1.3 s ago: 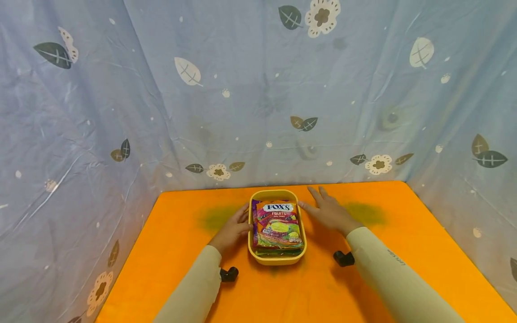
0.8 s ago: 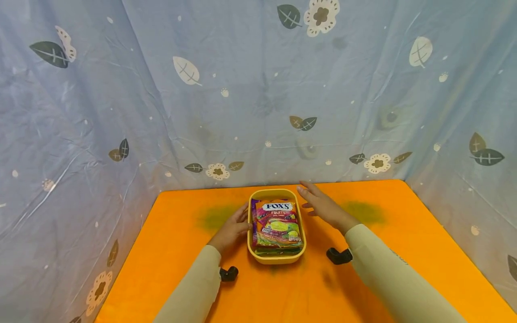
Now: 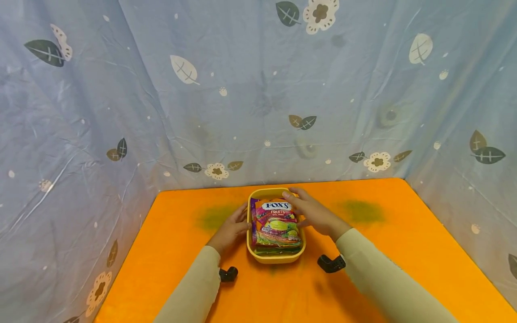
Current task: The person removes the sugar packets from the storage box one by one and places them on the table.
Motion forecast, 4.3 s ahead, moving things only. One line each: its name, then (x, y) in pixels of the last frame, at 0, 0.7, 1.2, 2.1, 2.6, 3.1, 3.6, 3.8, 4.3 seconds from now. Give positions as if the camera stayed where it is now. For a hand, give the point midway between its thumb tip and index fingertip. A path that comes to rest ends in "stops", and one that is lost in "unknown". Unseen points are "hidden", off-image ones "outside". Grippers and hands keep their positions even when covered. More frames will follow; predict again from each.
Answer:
orange-red Fox's Fruits candy packet: (277, 223) (271, 223) (268, 225) (268, 226) (266, 228) (280, 208) (306, 201) (314, 201) (330, 207)
right hand: (287, 191) (283, 196) (284, 201) (275, 212) (273, 215) (291, 198) (317, 191) (326, 190) (340, 196)

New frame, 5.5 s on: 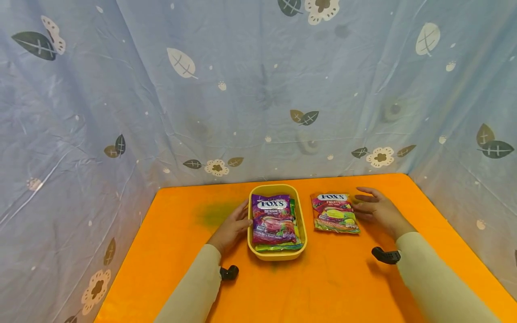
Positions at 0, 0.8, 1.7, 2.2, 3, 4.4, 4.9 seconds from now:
right hand: (359, 196) (348, 189) (306, 192) (291, 195) (287, 196) (279, 210) (286, 205)

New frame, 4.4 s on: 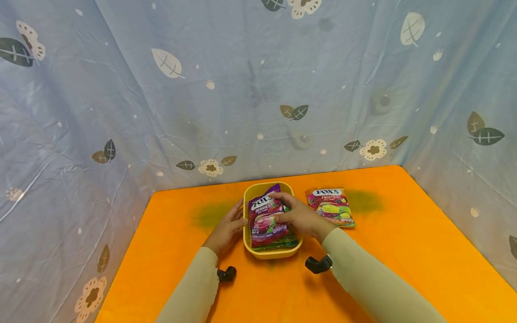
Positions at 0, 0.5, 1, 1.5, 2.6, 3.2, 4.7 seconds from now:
purple Fox's Berries candy packet: (267, 216) (271, 210) (288, 199) (311, 193) (364, 196) (369, 202) (372, 205)
right hand: (273, 207) (280, 201) (299, 190) (324, 184) (379, 186) (385, 190) (337, 182)

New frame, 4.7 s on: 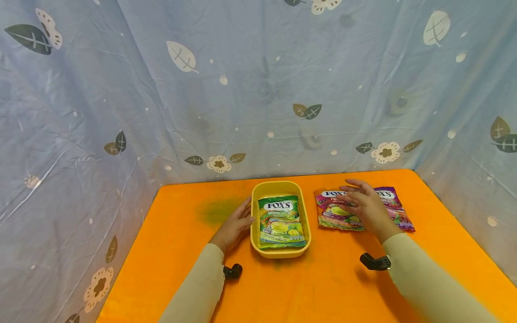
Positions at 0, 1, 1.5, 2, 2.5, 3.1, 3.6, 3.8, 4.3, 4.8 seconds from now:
green Fox's Spring Tea candy packet: (280, 221) (280, 221) (281, 223) (280, 222) (280, 223) (278, 222) (277, 215) (277, 213) (288, 208) (315, 205)
right hand: (349, 184) (293, 198) (284, 202) (284, 204) (278, 207) (277, 210) (282, 204) (284, 203) (296, 196) (327, 195)

